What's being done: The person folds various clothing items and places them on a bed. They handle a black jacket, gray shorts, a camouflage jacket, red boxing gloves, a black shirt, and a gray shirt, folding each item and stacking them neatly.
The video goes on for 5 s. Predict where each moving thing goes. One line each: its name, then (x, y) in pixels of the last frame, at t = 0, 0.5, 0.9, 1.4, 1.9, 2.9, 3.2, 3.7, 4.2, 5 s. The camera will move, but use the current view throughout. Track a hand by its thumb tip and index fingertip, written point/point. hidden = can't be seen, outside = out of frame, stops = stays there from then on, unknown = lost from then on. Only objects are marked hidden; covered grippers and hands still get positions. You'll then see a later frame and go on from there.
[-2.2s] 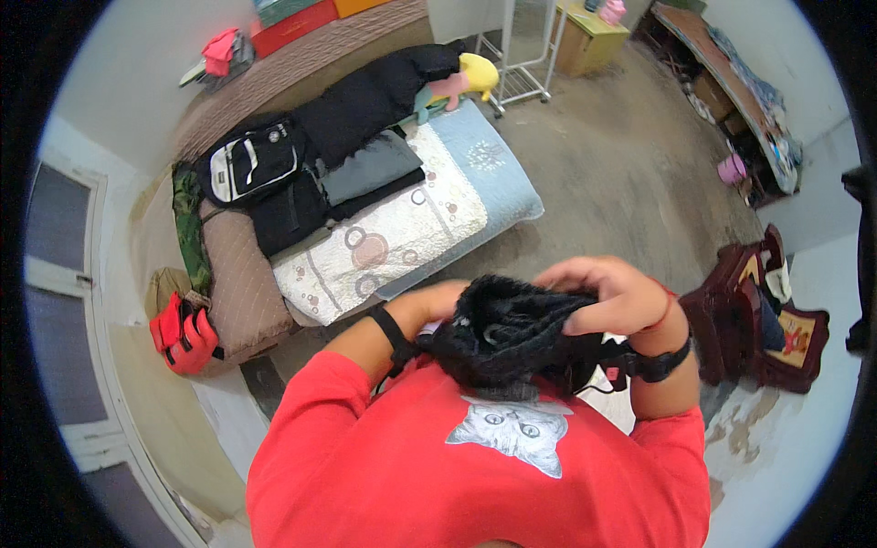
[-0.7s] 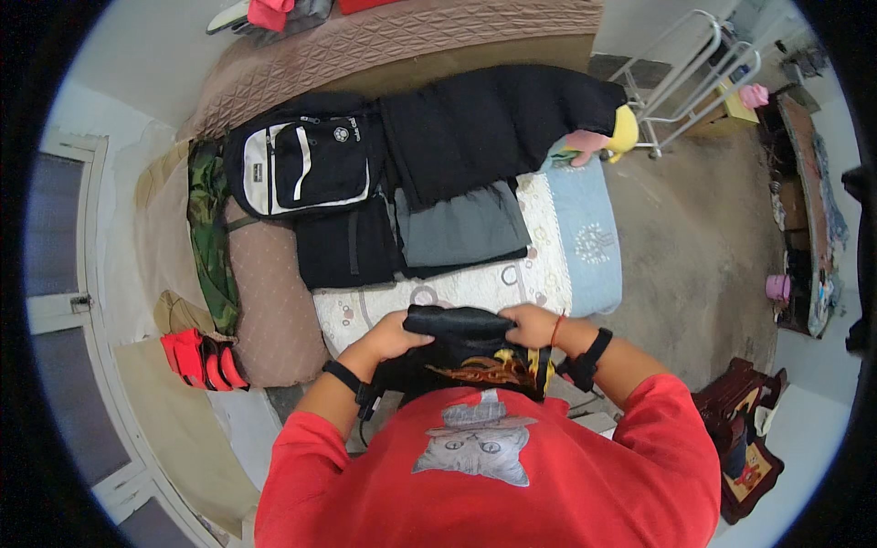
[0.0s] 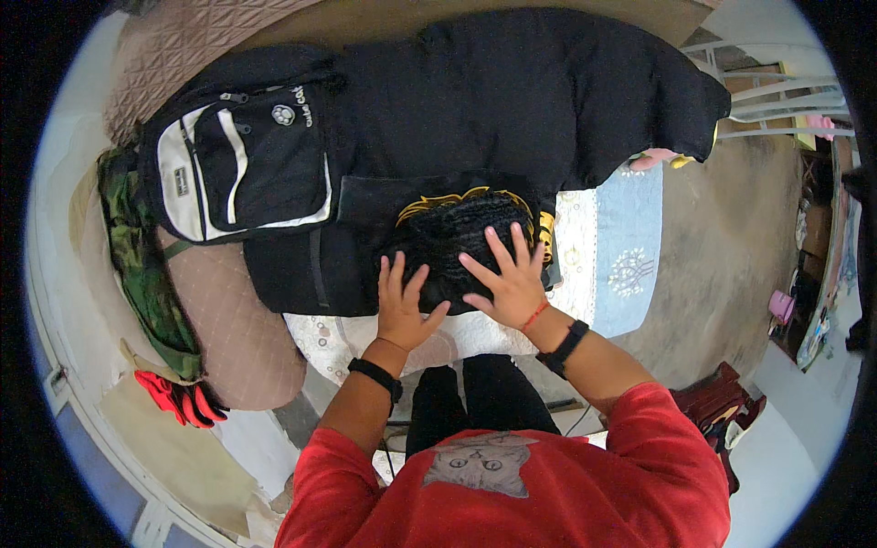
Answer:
black shorts with gold trim: (463, 247) (472, 231) stops
gray garment: hidden hidden (530, 508) (530, 508) (530, 508) (552, 512) (548, 538) (619, 528) (552, 489) (532, 404)
white and gray jacket: hidden hidden (560, 513) (560, 513) (560, 513) (564, 523) (581, 541) outside (621, 423) (600, 258)
left hand: (436, 301)/(424, 262) (410, 329)/(407, 301) (409, 405)/(420, 387) (517, 455)/(531, 448) (526, 487)/(534, 478) (533, 494)/(533, 484) (537, 517)/(542, 503) (600, 541)/(598, 518) (585, 482)/(591, 466) (528, 448)/(514, 424)
right hand: (474, 295)/(465, 258) (507, 292)/(513, 269) (538, 455)/(533, 453) (450, 499)/(445, 495) (545, 494)/(538, 484) (540, 533)/(546, 529) outside/(558, 547) outside (648, 483)/(642, 463) (596, 388)/(598, 357)

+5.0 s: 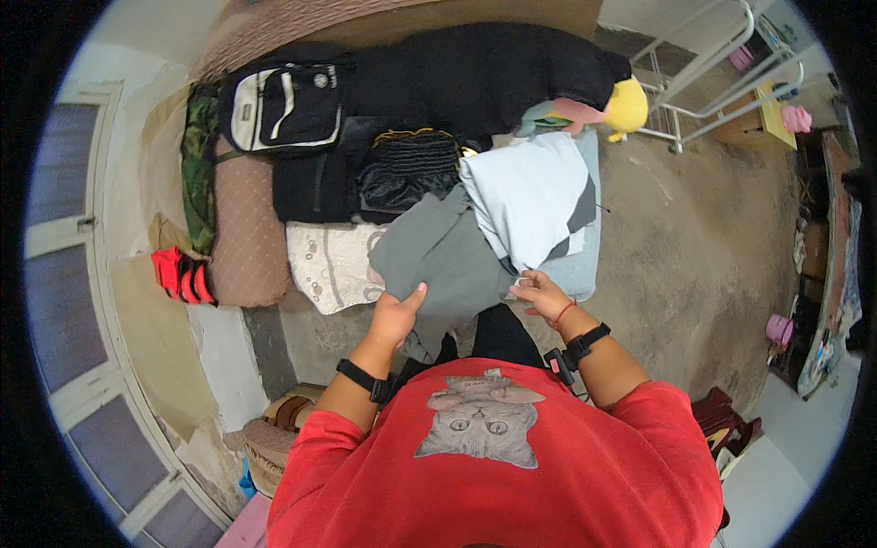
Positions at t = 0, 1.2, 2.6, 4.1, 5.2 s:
gray garment: (438, 263) (235, 390) (317, 338) (297, 174) (306, 177)
left hand: (422, 284)/(420, 273) (254, 389)/(304, 360) (293, 353)/(294, 332) (281, 199)/(279, 187) (298, 207)/(299, 196)
right hand: (513, 287)/(526, 277) (243, 415)/(201, 338) (395, 362)/(393, 332) (321, 198)/(318, 176) (321, 167)/(329, 161)

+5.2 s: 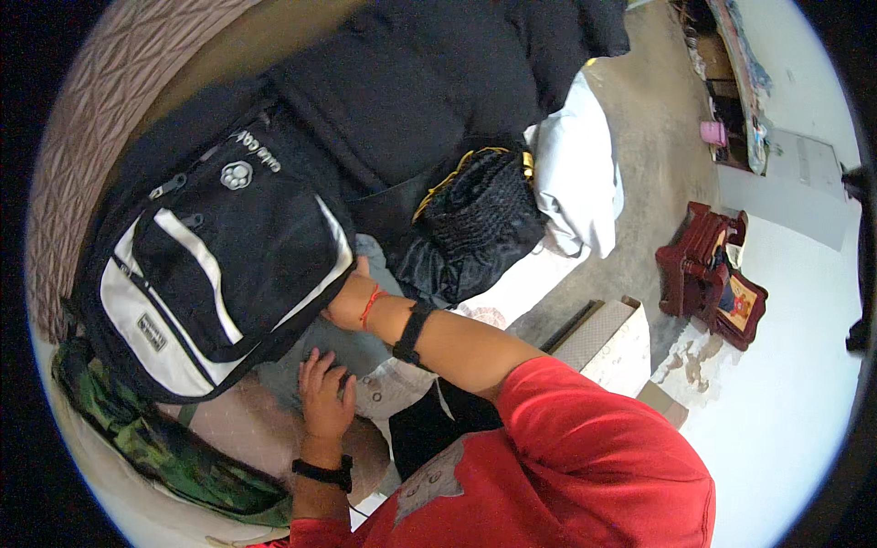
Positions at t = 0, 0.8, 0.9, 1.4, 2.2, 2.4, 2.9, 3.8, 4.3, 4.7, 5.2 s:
gray garment: (336, 342) (354, 315) (343, 334) (343, 334) (343, 334) (343, 334) (343, 334) (343, 334) hidden hidden hidden
white and gray jacket: (575, 171) (587, 147) (606, 147) (702, 256) (605, 119) (590, 119) (557, 131) (563, 118) (563, 118) (563, 118) hidden
left hand: (347, 376)/(332, 362) (310, 337)/(287, 326) (318, 351)/(297, 340) (404, 424)/(394, 418) (549, 374)/(538, 373) (550, 372)/(538, 373) (560, 362)/(548, 363) (551, 372)/(542, 370) (608, 281)/(598, 272) (683, 271)/(676, 261) (706, 215)/(701, 207)
right hand: (321, 302)/(316, 282) (588, 207)/(591, 190) (619, 199)/(623, 186) (719, 270)/(724, 250) (578, 176)/(568, 153) (591, 163)/(605, 148) (559, 172)/(562, 178) (606, 210)/(597, 204) (632, 358)/(628, 357) (624, 369)/(623, 362) (708, 299)/(704, 299)

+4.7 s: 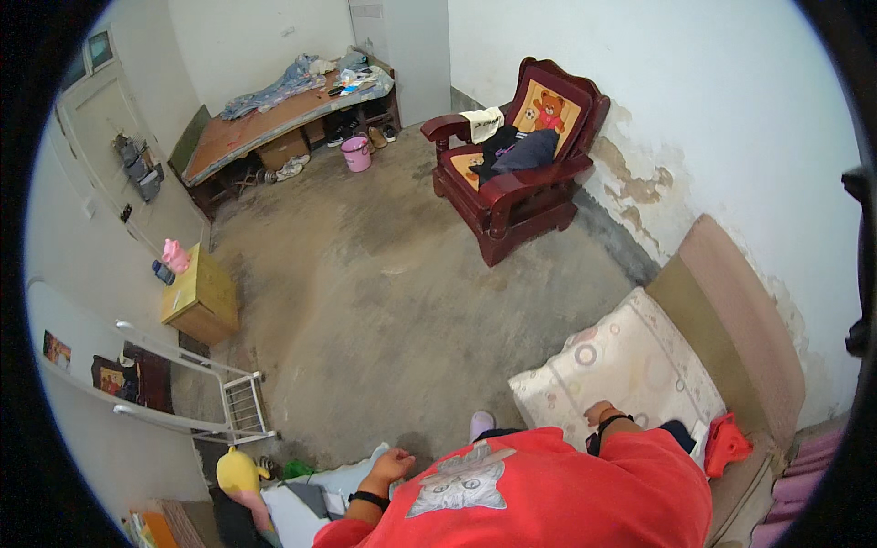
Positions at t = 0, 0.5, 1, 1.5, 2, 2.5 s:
cream tote bag: (482, 123) (482, 123) (482, 123) (482, 123) (464, 110) (423, 89)
left hand: (413, 458)/(407, 455) (378, 341)/(372, 342) (397, 174)/(394, 179) (396, 152)/(392, 159) (397, 135)/(393, 141) (411, 91)/(418, 94)
right hand: (589, 423)/(585, 415) (519, 271)/(522, 271) (482, 164)/(486, 167) (470, 125)/(475, 122) (467, 113)/(464, 114) (450, 76)/(443, 78)

